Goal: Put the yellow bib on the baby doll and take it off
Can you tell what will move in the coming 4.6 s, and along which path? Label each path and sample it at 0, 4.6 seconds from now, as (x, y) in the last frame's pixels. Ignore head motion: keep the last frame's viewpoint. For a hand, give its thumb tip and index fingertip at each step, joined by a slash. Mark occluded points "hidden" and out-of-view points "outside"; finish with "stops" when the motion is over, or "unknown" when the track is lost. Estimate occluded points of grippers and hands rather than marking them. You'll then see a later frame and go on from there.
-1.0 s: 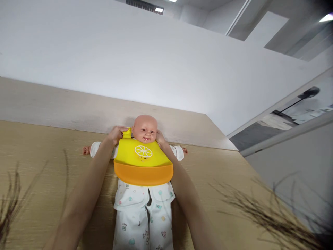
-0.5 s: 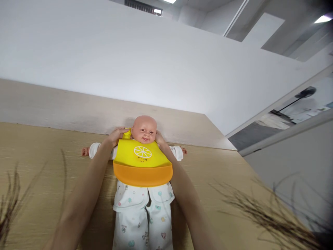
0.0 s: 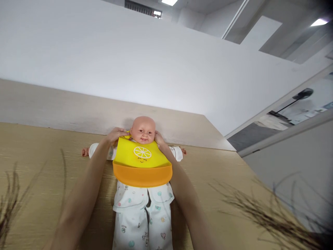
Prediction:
yellow bib with orange pocket: (143, 161) (137, 157)

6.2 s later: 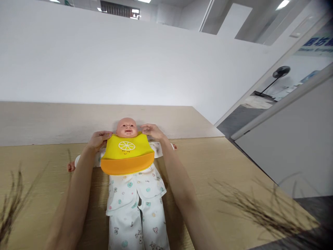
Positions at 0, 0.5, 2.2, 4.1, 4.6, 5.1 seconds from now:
right hand: (142, 134)/(140, 128) (143, 136)/(140, 128) (142, 131)/(142, 127) (146, 128)/(148, 132) (142, 128)/(147, 133) (143, 128)/(144, 130)

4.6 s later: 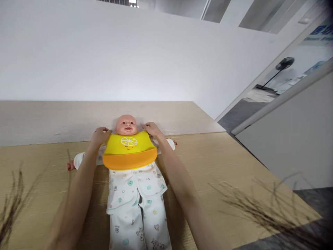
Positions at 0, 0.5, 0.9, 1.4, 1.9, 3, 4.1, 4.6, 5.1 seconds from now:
left hand: (110, 131)/(110, 133) (111, 132)/(110, 134) (110, 129)/(110, 128) (118, 128)/(126, 126) (117, 128)/(123, 128) (108, 135)/(106, 138) (107, 131)/(111, 131) (106, 128)/(107, 132) (102, 132)/(104, 134)
right hand: (141, 125)/(146, 129) (142, 125)/(144, 127) (142, 125)/(143, 128) (142, 126)/(144, 128) (142, 127)/(144, 129) (142, 128)/(144, 130) (142, 128)/(143, 130) (143, 127)/(145, 130) (151, 130)/(150, 132)

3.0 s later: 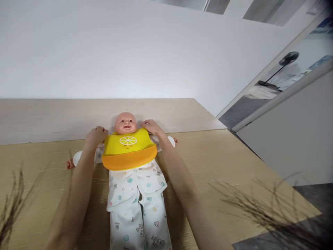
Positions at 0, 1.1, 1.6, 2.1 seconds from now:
left hand: (107, 133)/(106, 136) (106, 129)/(110, 129) (106, 126)/(107, 130) (102, 130)/(104, 132)
right hand: (142, 126)/(144, 128) (142, 126)/(143, 128) (143, 124)/(145, 127) (151, 127)/(150, 129)

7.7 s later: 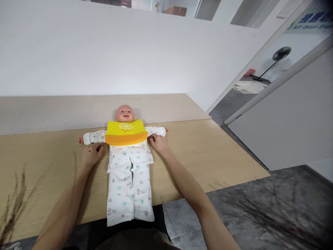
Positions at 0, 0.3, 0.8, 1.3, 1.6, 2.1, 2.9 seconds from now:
left hand: (101, 146)/(102, 146) (104, 148)/(106, 146) (106, 147)/(107, 146) (97, 141)/(97, 140) (102, 131)/(106, 131) (105, 131)/(110, 131) (104, 140)/(109, 129)

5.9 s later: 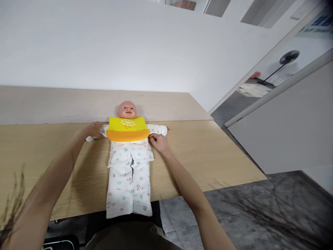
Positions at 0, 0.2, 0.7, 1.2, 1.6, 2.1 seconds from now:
left hand: (100, 136)/(103, 126) (99, 136)/(103, 126) (93, 141)/(88, 123) (90, 138)/(86, 128) (93, 141)/(87, 128) (94, 142)/(89, 136)

